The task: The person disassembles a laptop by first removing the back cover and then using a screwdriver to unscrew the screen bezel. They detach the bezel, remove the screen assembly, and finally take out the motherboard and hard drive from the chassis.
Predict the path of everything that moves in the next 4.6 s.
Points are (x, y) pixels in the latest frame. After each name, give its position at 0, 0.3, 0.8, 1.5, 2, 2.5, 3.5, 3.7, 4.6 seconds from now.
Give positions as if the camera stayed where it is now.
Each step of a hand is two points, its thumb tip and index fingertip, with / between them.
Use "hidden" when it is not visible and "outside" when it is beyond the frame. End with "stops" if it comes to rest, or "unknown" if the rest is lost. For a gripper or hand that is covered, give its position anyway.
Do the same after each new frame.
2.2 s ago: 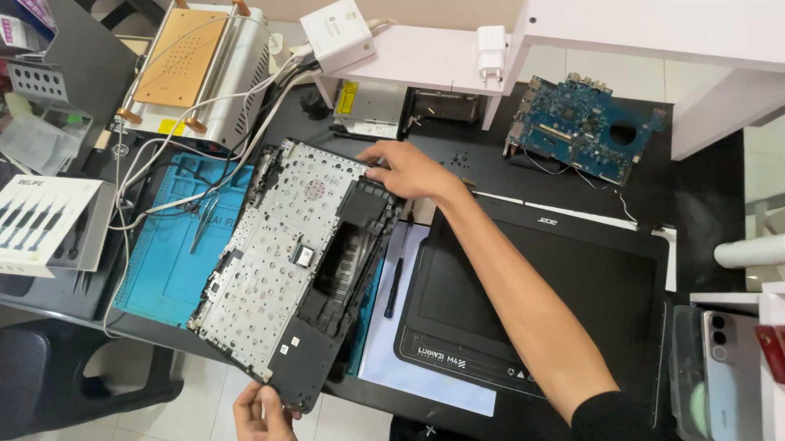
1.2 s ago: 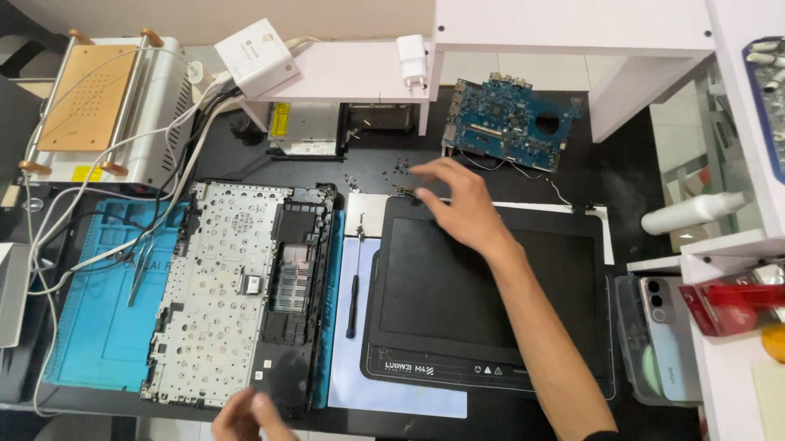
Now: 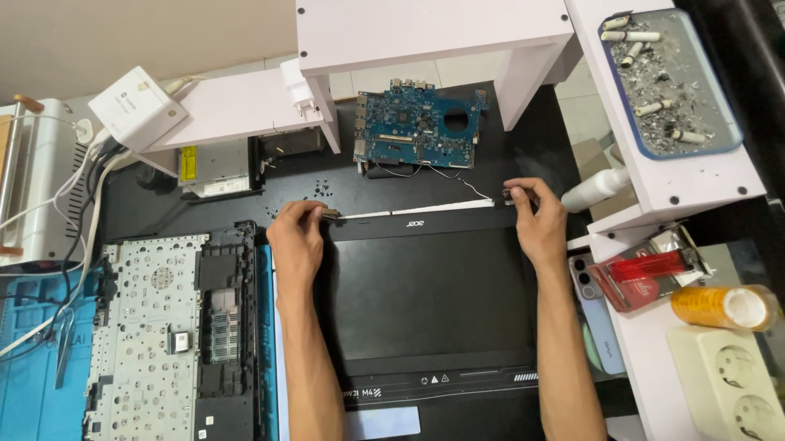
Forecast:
left hand: (317, 208)/(320, 205) (319, 206)/(319, 205) (320, 205)/(319, 203) (322, 204)/(320, 202) (323, 206)/(321, 205) (324, 208)/(324, 203) (328, 203)/(324, 202) (327, 203)/(325, 201) (299, 263)/(294, 258)

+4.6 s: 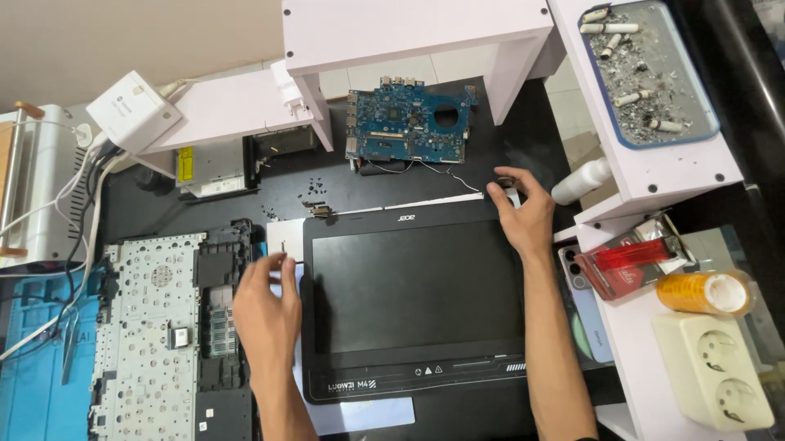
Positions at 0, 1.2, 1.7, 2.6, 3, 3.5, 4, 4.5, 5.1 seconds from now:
laptop screen assembly: (415, 287) (324, 306) (272, 336) (411, 271) (412, 272) (410, 261) (417, 264) stops
black Acer screen bezel: (407, 218) (353, 213) (382, 320) (434, 338) (426, 332) (420, 321) (429, 325) stops
left hand: (288, 261)/(283, 257) (269, 402)/(245, 378) (157, 365)/(166, 353) (320, 343)/(305, 328) (319, 322)/(309, 307) (315, 314)/(303, 297) (331, 310)/(312, 307) (419, 342)/(410, 304) (427, 343)/(411, 311)
right hand: (491, 186)/(500, 171) (472, 195)/(481, 193) (448, 351)/(415, 329) (471, 323)/(462, 308) (460, 333)/(458, 325) (430, 362)/(431, 340) (438, 339)/(436, 313) (446, 339)/(439, 308) (440, 342)/(442, 312)

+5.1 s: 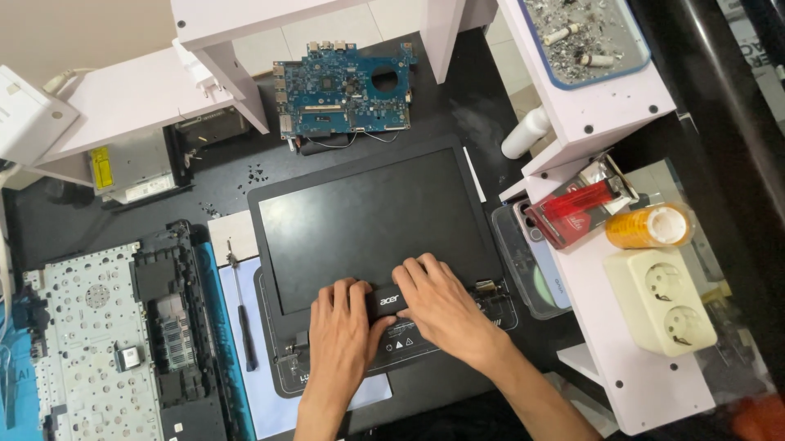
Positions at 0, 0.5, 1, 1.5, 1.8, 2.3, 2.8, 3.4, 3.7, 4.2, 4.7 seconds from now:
black Acer screen bezel: (389, 300) (390, 300) (388, 300) (389, 301) (389, 300) (388, 299) (386, 300) (382, 302) (381, 300) (379, 300) (371, 293)
left hand: (388, 316)/(368, 287) (393, 319)/(369, 286) (390, 316)/(369, 285) (390, 315)/(367, 284) (388, 315)/(367, 284) (389, 315)/(366, 285) (387, 315)/(365, 285) (382, 319)/(360, 291) (376, 320)/(347, 294) (381, 323)/(338, 300) (308, 324)/(299, 297)
right hand: (402, 313)/(399, 283) (404, 311)/(396, 283) (430, 309)/(411, 270) (484, 286)/(510, 244) (490, 298)/(498, 255) (489, 306)/(492, 306) (488, 297)/(521, 255) (494, 245)/(475, 226) (495, 245)/(477, 226) (492, 241)/(474, 223) (492, 245)/(472, 233)

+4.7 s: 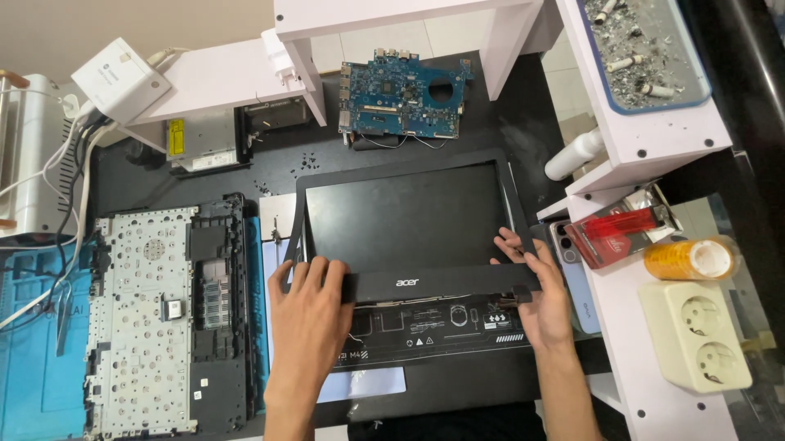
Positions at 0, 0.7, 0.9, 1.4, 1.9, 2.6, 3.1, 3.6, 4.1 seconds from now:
left hand: (346, 303)/(343, 275) (349, 292)/(308, 255) (329, 275)/(296, 259) (303, 252)/(291, 257) (297, 244)/(290, 251) (299, 239)/(290, 243) (290, 241)/(288, 241) (283, 220)/(280, 219) (258, 255)/(257, 243)
right hand: (530, 254)/(511, 242) (537, 252)/(515, 229) (539, 250)/(514, 228) (537, 251)/(508, 235) (533, 252)/(507, 238) (520, 254)/(513, 228) (520, 254)/(517, 228) (524, 250)/(512, 234) (514, 256)/(504, 234)

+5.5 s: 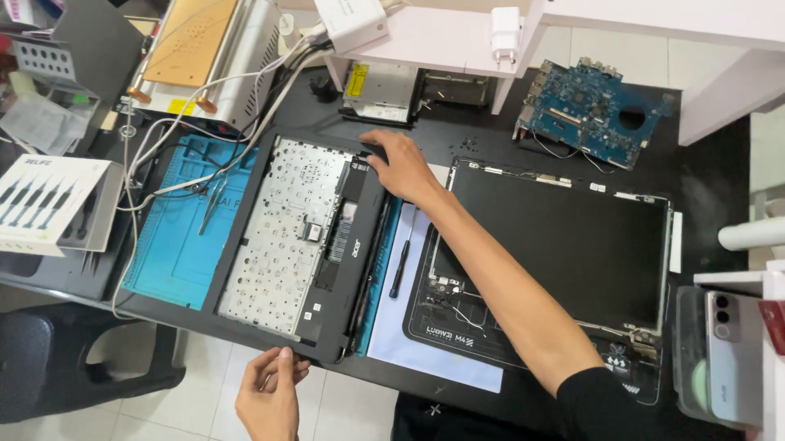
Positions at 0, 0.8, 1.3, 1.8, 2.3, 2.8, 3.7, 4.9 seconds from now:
laptop screen assembly: (552, 251) (549, 247) (544, 249) (542, 239) (535, 240) (533, 241) (539, 242) (541, 246)
black screwdriver: (401, 263) (401, 263) (401, 263) (401, 263) (412, 252) (447, 230) (656, 301) hidden
left hand: (286, 353)/(281, 351) (433, 308)/(432, 293) (435, 303)/(434, 293) (437, 300)/(433, 291) (424, 262)/(409, 255) (453, 251)/(442, 242) (646, 303)/(667, 298) (728, 344)/(731, 334)
right hand: (370, 159)/(365, 136) (600, 291)/(612, 269) (648, 332)/(648, 320) (654, 324)/(653, 311) (661, 337)/(667, 315) (662, 348)/(678, 320) (648, 344)/(690, 325) (651, 351)/(694, 336)

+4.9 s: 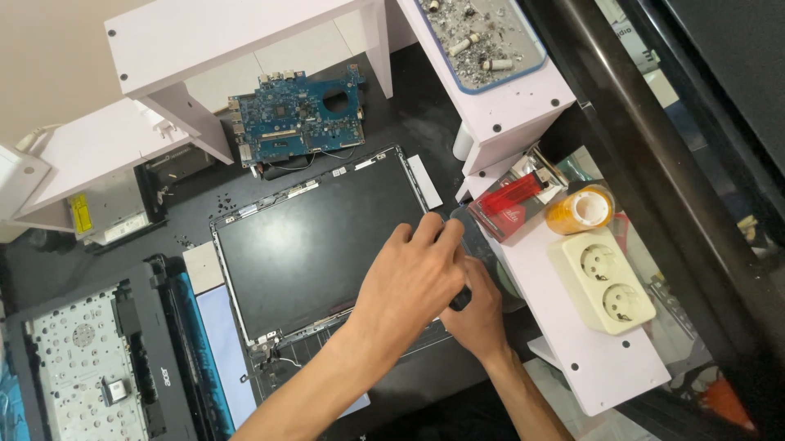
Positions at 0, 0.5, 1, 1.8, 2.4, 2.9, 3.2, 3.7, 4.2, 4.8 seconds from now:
left hand: (436, 271)/(433, 263) (435, 267)/(434, 256) (431, 269)/(432, 262) (445, 281)/(444, 270) (442, 277)/(443, 261) (420, 288)/(432, 258) (417, 287)/(440, 253) (440, 276)/(451, 249) (471, 265)/(448, 254) (464, 248)/(422, 261)
right hand: (435, 289)/(448, 260) (434, 291)/(450, 260) (432, 299)/(447, 262) (427, 299)/(437, 268) (427, 290)/(439, 260) (425, 297)/(444, 254) (431, 295)/(450, 254) (435, 290)/(449, 258) (451, 285)/(451, 260) (449, 284)/(450, 264)

